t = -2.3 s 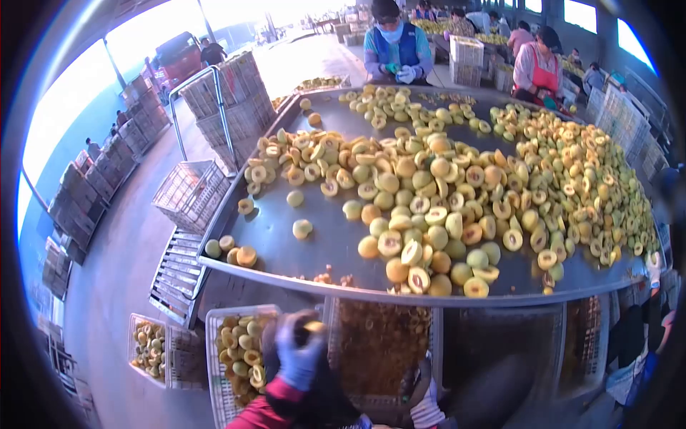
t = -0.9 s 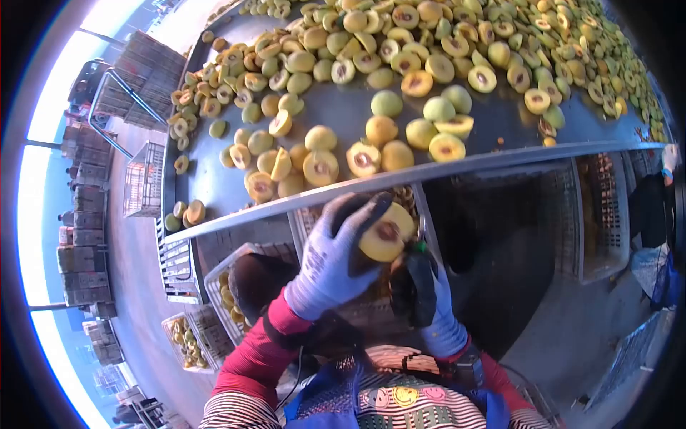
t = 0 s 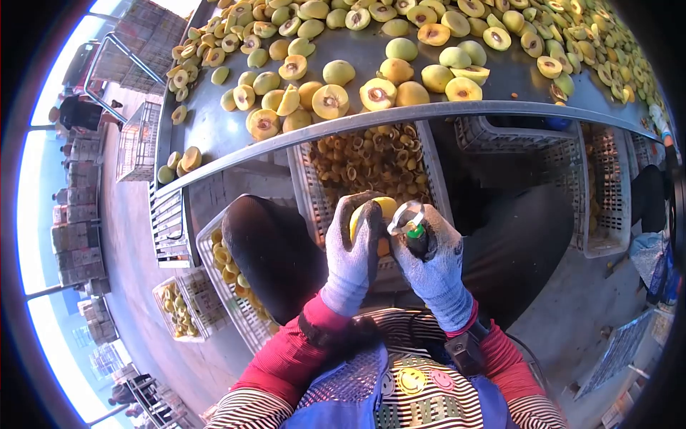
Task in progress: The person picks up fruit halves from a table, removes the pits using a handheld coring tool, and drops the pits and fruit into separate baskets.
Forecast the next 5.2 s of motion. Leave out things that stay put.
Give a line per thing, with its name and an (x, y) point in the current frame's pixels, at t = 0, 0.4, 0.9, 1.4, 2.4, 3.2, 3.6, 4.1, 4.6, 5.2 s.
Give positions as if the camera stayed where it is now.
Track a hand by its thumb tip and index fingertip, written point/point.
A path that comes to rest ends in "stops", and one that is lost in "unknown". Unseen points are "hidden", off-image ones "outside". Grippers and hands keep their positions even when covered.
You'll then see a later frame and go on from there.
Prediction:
coring tool with metal loop and green collar: (414, 228) (410, 227) (392, 246) (394, 250) (395, 254) (406, 236) (393, 216) (406, 198) (411, 223) (407, 252)
yellow peach half: (373, 216) (371, 224) (362, 228) (369, 229) (392, 230) hidden hidden hidden hidden hidden
yellow peach half: (330, 102) (330, 102) (330, 102) (330, 102) (330, 102) (330, 102) (337, 90) (388, 177) (396, 200) (410, 221)
left hand: (378, 206)/(379, 199) (383, 219)/(374, 204) (343, 212)/(360, 200) (355, 220)/(363, 203) (391, 222)/(391, 219) (198, 234)/(194, 235) (341, 96)/(323, 75) (382, 159)/(377, 155) (382, 183)/(396, 170) (409, 202)/(422, 205)
right hand: (395, 235)/(401, 214) (391, 238)/(403, 220) (380, 258)/(394, 240) (385, 259)/(390, 249) (402, 255)/(387, 296) (419, 224)/(398, 255) (401, 218)/(378, 231) (405, 215)/(413, 187) (402, 242)/(410, 216) (418, 240)/(411, 281)

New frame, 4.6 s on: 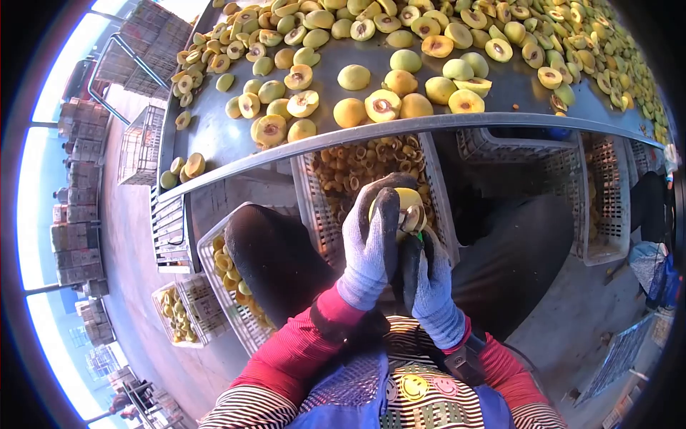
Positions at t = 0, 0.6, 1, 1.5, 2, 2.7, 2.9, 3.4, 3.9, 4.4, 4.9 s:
coring tool with metal loop and green collar: (416, 234) (412, 262) (381, 269) (382, 275) (369, 258) (414, 188) (397, 204) (400, 240) (404, 249) (369, 235) (400, 203)
yellow peach half: (401, 211) (415, 232) (379, 237) (356, 235) hidden hidden hidden hidden hidden hidden hidden
yellow peach half: (303, 103) (303, 103) (303, 103) (303, 103) (303, 103) (364, 141) (381, 177) (394, 212) (357, 223) hidden hidden
yellow peach half: (302, 131) (302, 131) (302, 131) (302, 131) (302, 131) (302, 131) (302, 131) (302, 131) (302, 131) (310, 129) (379, 174)
peach pit: hidden hidden hidden hidden hidden hidden (384, 186) (393, 222) (403, 228) hidden hidden
left hand: (389, 194)/(401, 181) (414, 213)/(426, 216) (381, 222)/(392, 216) (341, 216)/(368, 219) (203, 212)/(197, 208) (375, 135)/(354, 111) (363, 161)/(379, 153) (370, 189)/(393, 186) (337, 209)/(357, 210) (312, 126)/(282, 128) (380, 170)/(392, 147)
right hand: (407, 253)/(414, 227) (423, 250)/(416, 291) (397, 259)/(398, 297) (395, 263)/(392, 295) (375, 253)/(362, 278) (410, 195)/(391, 206) (393, 216)/(395, 207) (391, 263)/(399, 233) (423, 242)/(415, 278) (373, 231)/(362, 261) (397, 217)/(391, 217)

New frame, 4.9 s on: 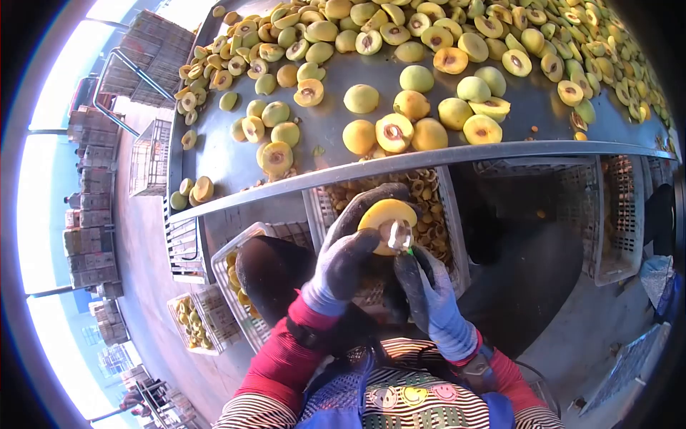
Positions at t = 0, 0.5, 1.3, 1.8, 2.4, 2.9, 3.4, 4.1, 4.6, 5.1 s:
coring tool with metal loop and green collar: (407, 250) (404, 285) (408, 289) (402, 296) (393, 259) (401, 251) (405, 278) (398, 298) (395, 261) (408, 260)
yellow peach half: (386, 225) (398, 259) (412, 278) (286, 265) hidden hidden hidden hidden hidden hidden
yellow peach half: (277, 158) (277, 158) (277, 158) (277, 158) (296, 140) (390, 228) (401, 261) (231, 273) hidden hidden
orange-yellow peach half: (359, 137) (359, 137) (359, 137) (359, 137) (359, 137) (359, 137) (359, 137) (359, 137) (364, 123) (391, 242)
peach pit: (393, 233) (399, 275) (408, 291) (400, 277) hidden hidden hidden hidden hidden hidden
left hand: (384, 241)/(400, 197) (381, 249)/(395, 230) (394, 266)/(412, 252) (292, 259)/(276, 244) (302, 151)/(287, 135) (378, 214)/(386, 203) (388, 247)/(401, 233) (216, 266)/(229, 251) (371, 144)/(348, 116) (377, 263)/(395, 207)
right hand: (403, 267)/(398, 262) (393, 309)/(402, 290) (396, 324)/(397, 296) (421, 285)/(410, 322) (396, 260)/(378, 279) (394, 272)/(397, 246) (395, 308)/(394, 284) (415, 285)/(406, 321) (409, 255)/(387, 288) (400, 274)/(401, 252)

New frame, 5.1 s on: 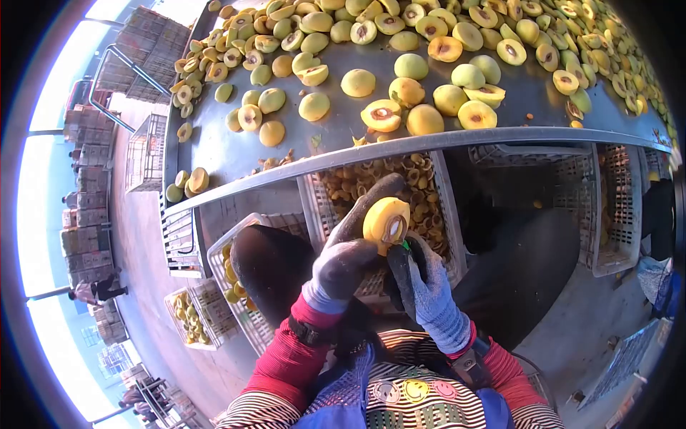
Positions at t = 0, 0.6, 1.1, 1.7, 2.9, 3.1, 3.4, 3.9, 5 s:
coring tool with metal loop and green collar: (404, 243) (402, 265) (404, 287) (390, 246) (417, 249) (416, 245) (419, 252) (423, 257) (423, 284)
orange-yellow peach half: (386, 223) (397, 252) (370, 261) hidden hidden hidden hidden hidden hidden
yellow peach half: (382, 115) (382, 115) (382, 115) (381, 113) (405, 235) (405, 233) (413, 239) (413, 239) (420, 272)
peach pit: (394, 228) (393, 260) (404, 263) hidden hidden hidden hidden hidden hidden
left hand: (372, 243)/(389, 189) (377, 236)/(390, 220) (341, 234)/(375, 236) (371, 116)/(352, 110) (387, 224)/(395, 205) (391, 229)/(397, 208) (394, 235)/(398, 212) (387, 225)/(407, 201) (403, 255)/(417, 239)
right hand: (395, 257)/(396, 236) (394, 295)/(395, 267) (418, 277)/(407, 320) (401, 244)/(383, 277) (410, 266)/(404, 250) (407, 275)/(405, 251) (410, 280)/(410, 255) (426, 273)/(416, 258) (409, 307)/(418, 284)

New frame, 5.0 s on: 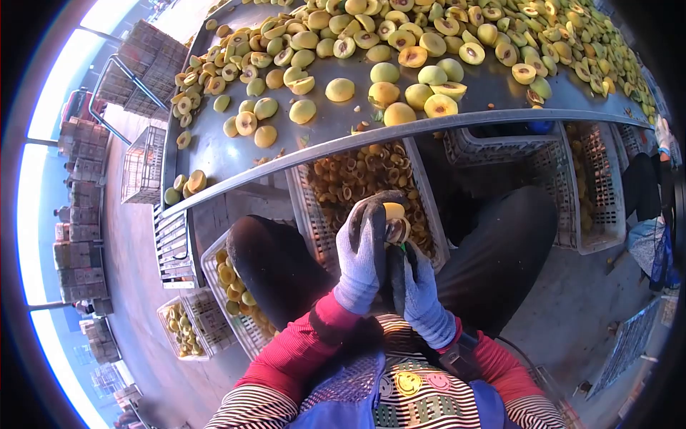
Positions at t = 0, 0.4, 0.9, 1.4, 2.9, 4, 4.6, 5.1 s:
coring tool with metal loop and green collar: (402, 246) (399, 251) (367, 282) (369, 253) (349, 245) (370, 199) (372, 236) (381, 233)
yellow peach half: (393, 221) (394, 229) (358, 253) (214, 262) hidden hidden hidden hidden
orange-yellow peach half: (265, 136) (265, 136) (265, 136) (265, 136) (349, 224) hidden hidden hidden
greenish-yellow peach half: (303, 110) (303, 110) (303, 110) (303, 110) (303, 110) (356, 182) (370, 215) (265, 232)
peach pit: hidden hidden hidden hidden hidden (356, 180) (372, 218) (377, 218)
left hand: (378, 208)/(391, 200) (383, 213)/(396, 204) (366, 245)/(368, 229) (205, 252)/(222, 239) (324, 207)/(340, 204) (340, 163)/(363, 161) (367, 198)/(376, 199) (257, 223)/(261, 216)
right hand: (391, 270)/(396, 244) (396, 270)/(396, 249) (381, 264)/(375, 298) (383, 245)/(367, 270) (359, 243)/(342, 265) (370, 213)/(369, 194) (369, 260)/(365, 249) (395, 228)/(380, 246)

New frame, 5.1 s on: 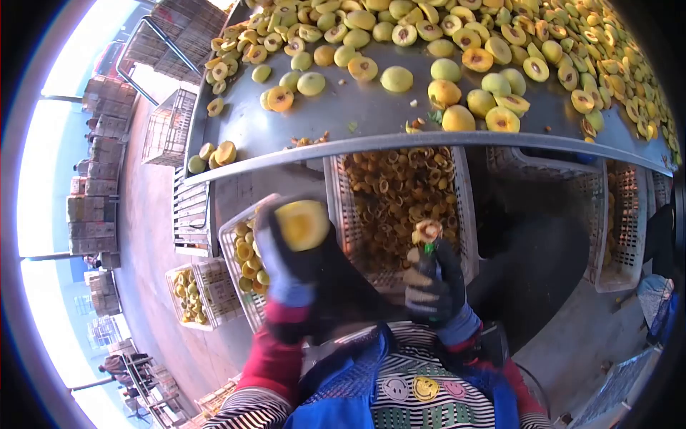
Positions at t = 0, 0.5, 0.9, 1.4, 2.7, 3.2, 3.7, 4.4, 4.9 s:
coring tool with metal loop and green collar: (429, 248) (408, 228) (402, 218) (404, 239) (416, 261) (421, 262) (424, 264) (435, 261) (429, 273)
orange-yellow peach half: (280, 99) (339, 99) (351, 77) stops
yellow peach half: hidden hidden (369, 179) (387, 223) (402, 235) (409, 242) (410, 243) (423, 243) (421, 253)
peach pit: (428, 231) (406, 214) (406, 196) hidden hidden hidden hidden hidden hidden
left hand: (296, 217)/(300, 208) (295, 99)/(277, 87) (369, 174)/(369, 156) (367, 206)/(388, 203) (390, 217)/(403, 209) (402, 227)/(408, 218) (405, 228)/(409, 218) (429, 231)/(428, 222) (427, 239)/(426, 230)
right hand: (442, 243)/(428, 263) (417, 223)/(401, 246) (415, 210)/(394, 227) (395, 261)/(400, 238) (405, 271)/(413, 260) (413, 278)/(417, 256) (410, 286)/(421, 262) (416, 287)/(423, 264) (417, 295)/(419, 272)

